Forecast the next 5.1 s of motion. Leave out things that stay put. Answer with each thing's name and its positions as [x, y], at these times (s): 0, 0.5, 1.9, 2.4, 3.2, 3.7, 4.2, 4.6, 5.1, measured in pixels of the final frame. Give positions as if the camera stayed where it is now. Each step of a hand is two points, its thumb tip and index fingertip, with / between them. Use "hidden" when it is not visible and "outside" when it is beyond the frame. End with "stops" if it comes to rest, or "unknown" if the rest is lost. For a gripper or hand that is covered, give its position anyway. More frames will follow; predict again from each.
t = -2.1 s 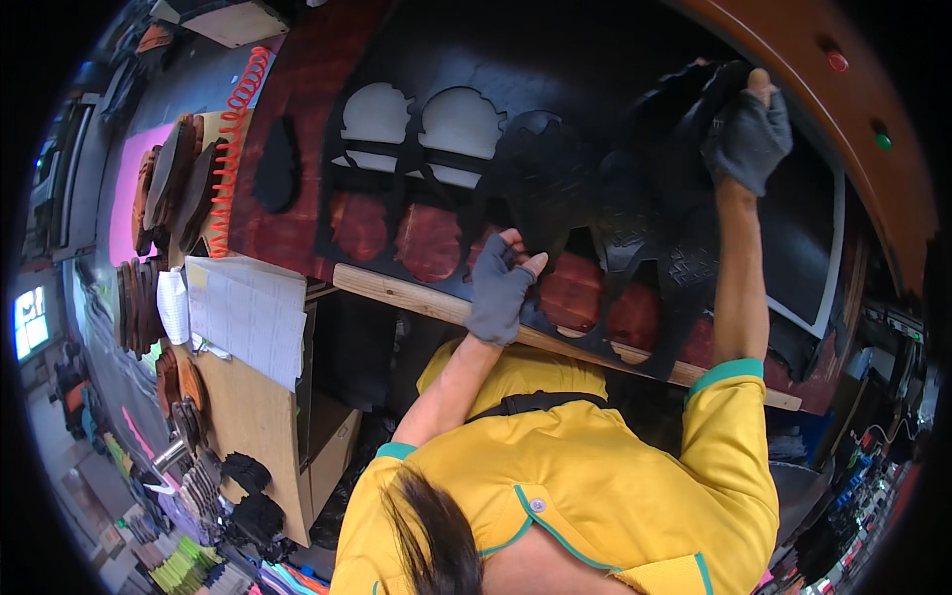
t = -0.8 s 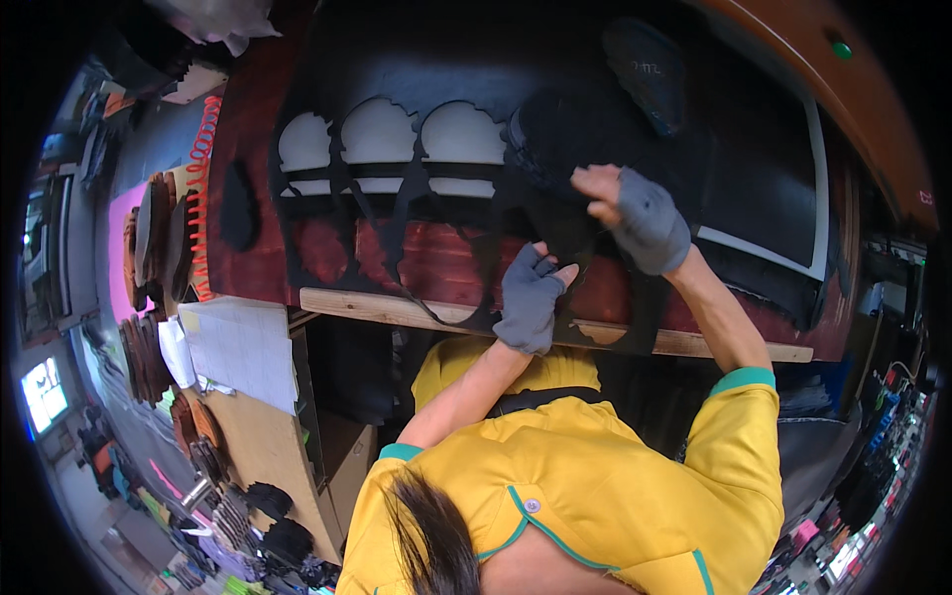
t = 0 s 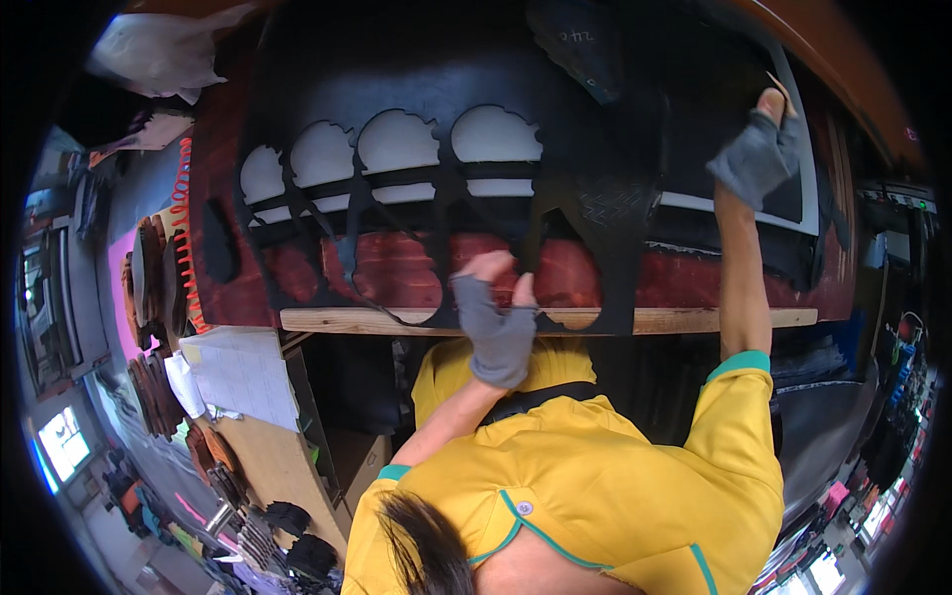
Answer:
blue metal cutting die marked 240: [579, 42] [579, 42] [579, 42] [579, 42] [579, 42] [586, 31] [398, 71] [285, 117] [295, 111]
large black sheet with cut-outs: [446, 97] [469, 92] [398, 93] [456, 89] [387, 99] [345, 93] [295, 106] [292, 117] outside
bunch of black cut sole pieces: [729, 86] [605, 171] [231, 250] [241, 235] [209, 235] stops
left hand: [530, 279]/[506, 252] [621, 277]/[612, 253] [217, 268]/[211, 267] [220, 253]/[209, 257] [246, 244]/[239, 230] [270, 213]/[256, 202] [282, 202]/[275, 187] [285, 201]/[276, 184] [300, 186]/[279, 163]
right hand: [747, 92]/[743, 75] [631, 255]/[623, 228] [476, 123]/[473, 119] [566, 130]/[571, 118] [690, 251]/[695, 257] [591, 62]/[651, 22] [465, 97]/[406, 31] [328, 112]/[266, 131] [308, 166]/[312, 123]

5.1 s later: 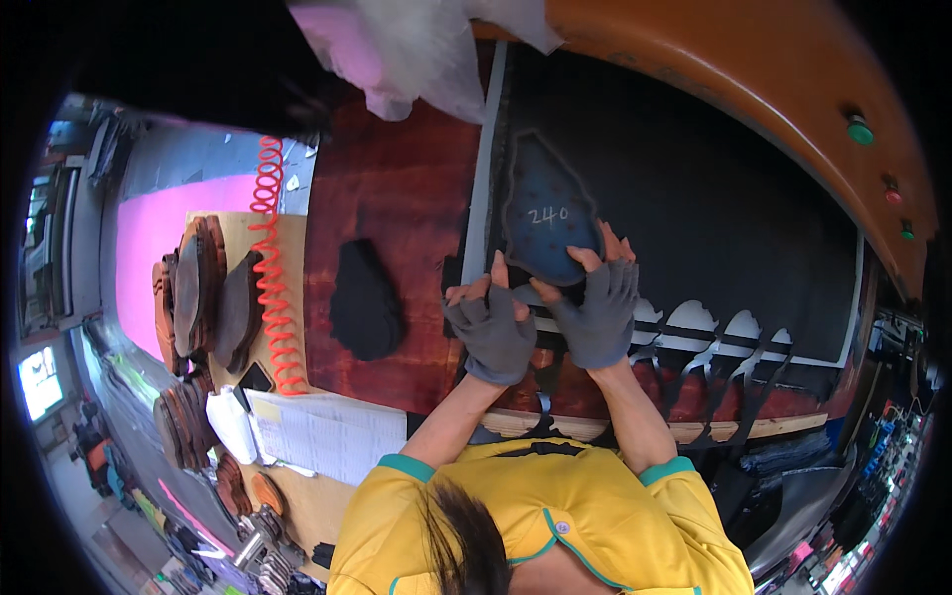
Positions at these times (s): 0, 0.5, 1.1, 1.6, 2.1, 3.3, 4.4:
blue metal cutting die marked 240: [547, 213] [544, 122] hidden hidden [547, 85] [625, 205] hidden
red sliding press board with wooden edge: [580, 390] [619, 320] [604, 229] [609, 221] [611, 258] [613, 379] [656, 223]
left hand: [519, 297]/[492, 257] [524, 190]/[487, 161] [599, 263]/[590, 253] [602, 252]/[596, 242] [596, 299]/[589, 290] [567, 281]/[568, 255] [624, 252]/[617, 229]
right hand: [540, 282]/[578, 246] [539, 177]/[596, 130] [809, 124]/[870, 152] [639, 248]/[654, 247] [640, 290]/[654, 294] [611, 276]/[663, 220] [687, 224]/[748, 188]

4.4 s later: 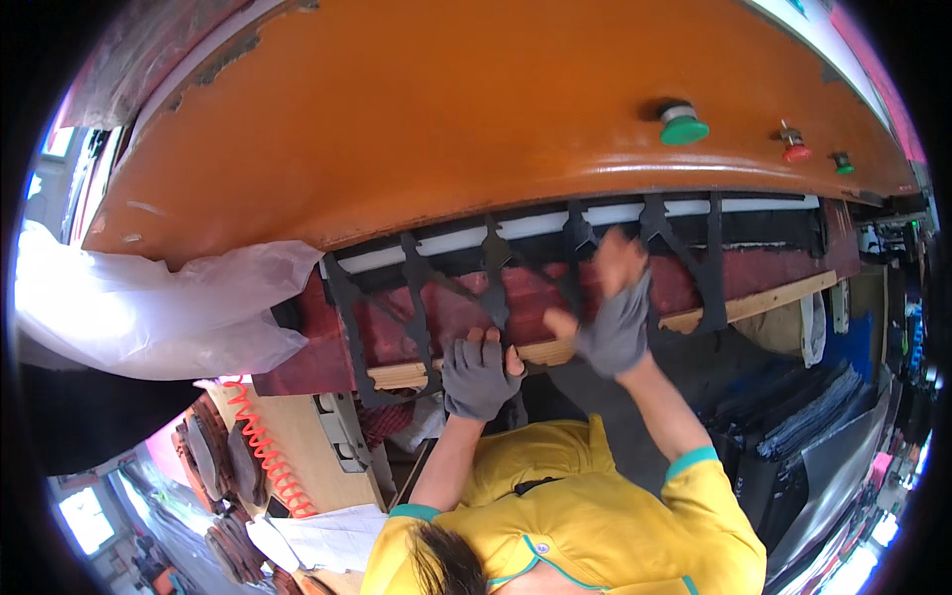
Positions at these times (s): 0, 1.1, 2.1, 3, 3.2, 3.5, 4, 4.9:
blue metal cutting die marked 240: hidden [435, 238] [551, 309] [536, 200] [536, 200] [536, 200] [536, 200] [595, 311]
red sliding press board with wooden edge: [535, 305] [550, 415] [560, 470] [572, 343] [559, 316] [558, 310] [561, 320] [582, 469]
left hand: [508, 348]/[493, 331] [446, 366]/[427, 357] [516, 392]/[502, 373] [544, 352]/[530, 333] [543, 347]/[531, 337] [543, 351]/[533, 361] [544, 356]/[532, 367] [507, 389]/[467, 372]
right hand: [547, 312]/[600, 246] [530, 376]/[550, 339] [550, 363]/[605, 291] [596, 92]/[772, 60] [589, 243]/[687, 170] [576, 351]/[590, 333] [573, 349]/[595, 350] [592, 372]/[604, 265]

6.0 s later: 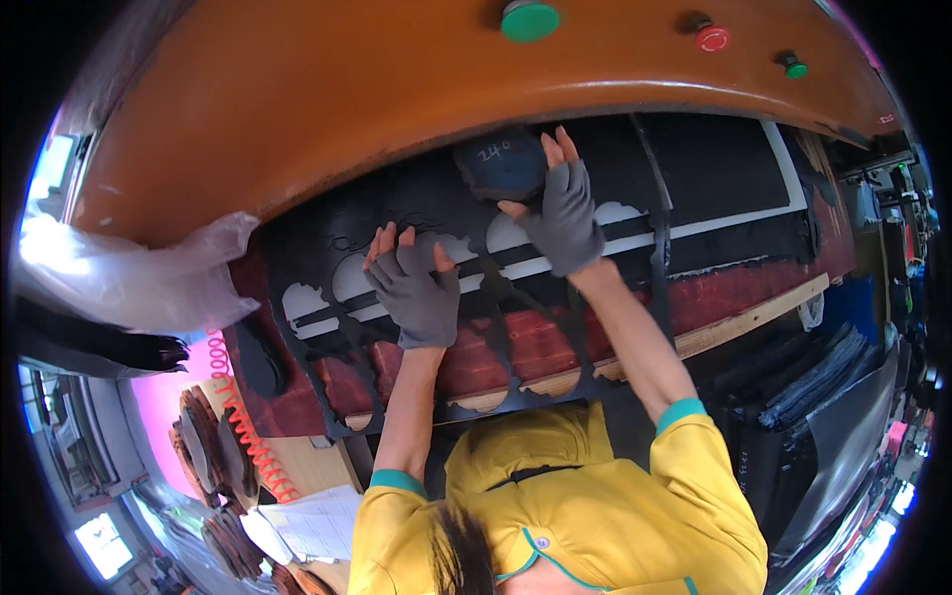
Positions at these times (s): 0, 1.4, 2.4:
blue metal cutting die marked 240: [498, 158] hidden [568, 204]
red sliding press board with wooden edge: [528, 342] [519, 265] [549, 411]
left hand: [439, 248]/[417, 225] [481, 306]/[467, 312] [481, 328]/[458, 303]
right hand: [515, 202]/[548, 142] [520, 302]/[539, 299] [586, 279]/[580, 177]

